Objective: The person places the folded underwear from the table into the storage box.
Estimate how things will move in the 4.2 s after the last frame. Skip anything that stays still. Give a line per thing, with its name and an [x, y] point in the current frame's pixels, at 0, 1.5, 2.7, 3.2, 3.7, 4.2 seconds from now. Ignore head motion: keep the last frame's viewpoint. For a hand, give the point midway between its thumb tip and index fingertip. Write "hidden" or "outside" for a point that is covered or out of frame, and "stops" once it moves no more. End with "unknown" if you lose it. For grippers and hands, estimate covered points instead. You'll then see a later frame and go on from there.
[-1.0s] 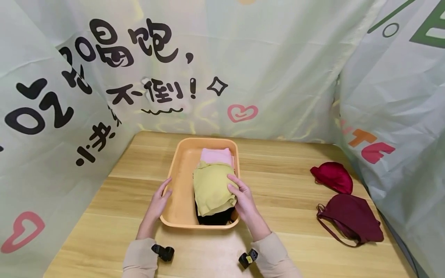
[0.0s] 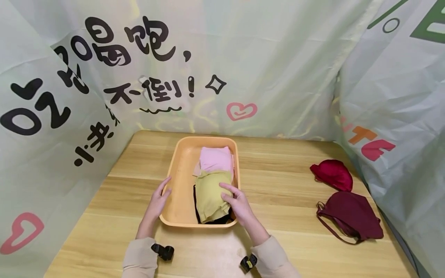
right hand: [224, 190] [251, 197] [304, 205] [324, 210] [345, 210] [354, 211]

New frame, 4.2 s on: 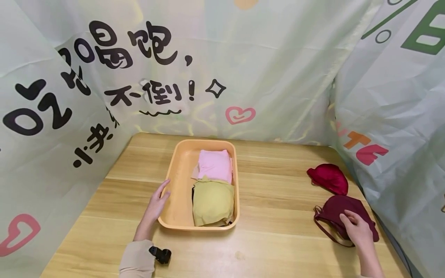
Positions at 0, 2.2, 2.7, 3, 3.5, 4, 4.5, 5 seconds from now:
maroon bra with straps: [348, 216] [343, 215] [345, 214] [345, 214] [346, 214] [346, 203] [335, 195] [321, 189]
right hand: [350, 213] [358, 218] unknown

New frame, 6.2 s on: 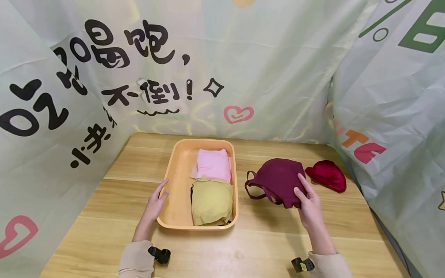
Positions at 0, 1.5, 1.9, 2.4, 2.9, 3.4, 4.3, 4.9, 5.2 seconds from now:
maroon bra with straps: [280, 181] [217, 189] [211, 193] [211, 198] stops
right hand: [302, 179] [238, 186] [228, 193] [224, 197] [223, 203] [235, 205] [293, 186] [316, 179] [325, 180]

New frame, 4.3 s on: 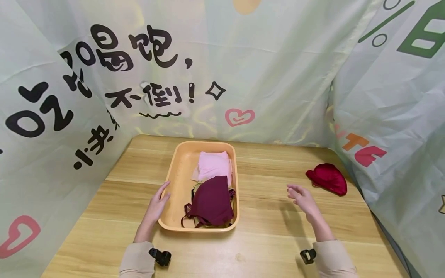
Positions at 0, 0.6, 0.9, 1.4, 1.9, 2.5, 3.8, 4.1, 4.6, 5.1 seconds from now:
folded red bra: [328, 178] [328, 178] [328, 178] [328, 178] [328, 178] [326, 175] [313, 176] [311, 177] [310, 178] [306, 173]
right hand: [294, 188] [317, 182] [326, 183] [335, 184] [340, 186] [342, 181] [329, 175] [327, 175] [330, 177] [325, 176]

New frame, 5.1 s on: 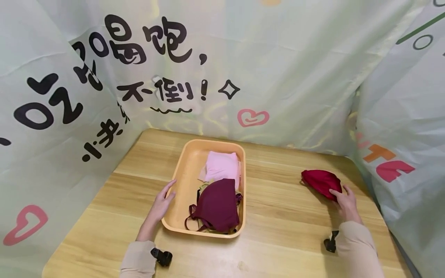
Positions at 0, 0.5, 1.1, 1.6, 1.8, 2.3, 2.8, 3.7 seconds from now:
folded red bra: [322, 184] [317, 181] [296, 165] [275, 163] [267, 163] [245, 160] [230, 160] [221, 164]
right hand: [342, 187] [336, 180] [317, 166] [297, 162] [288, 161] [260, 160] [247, 163] [237, 166]

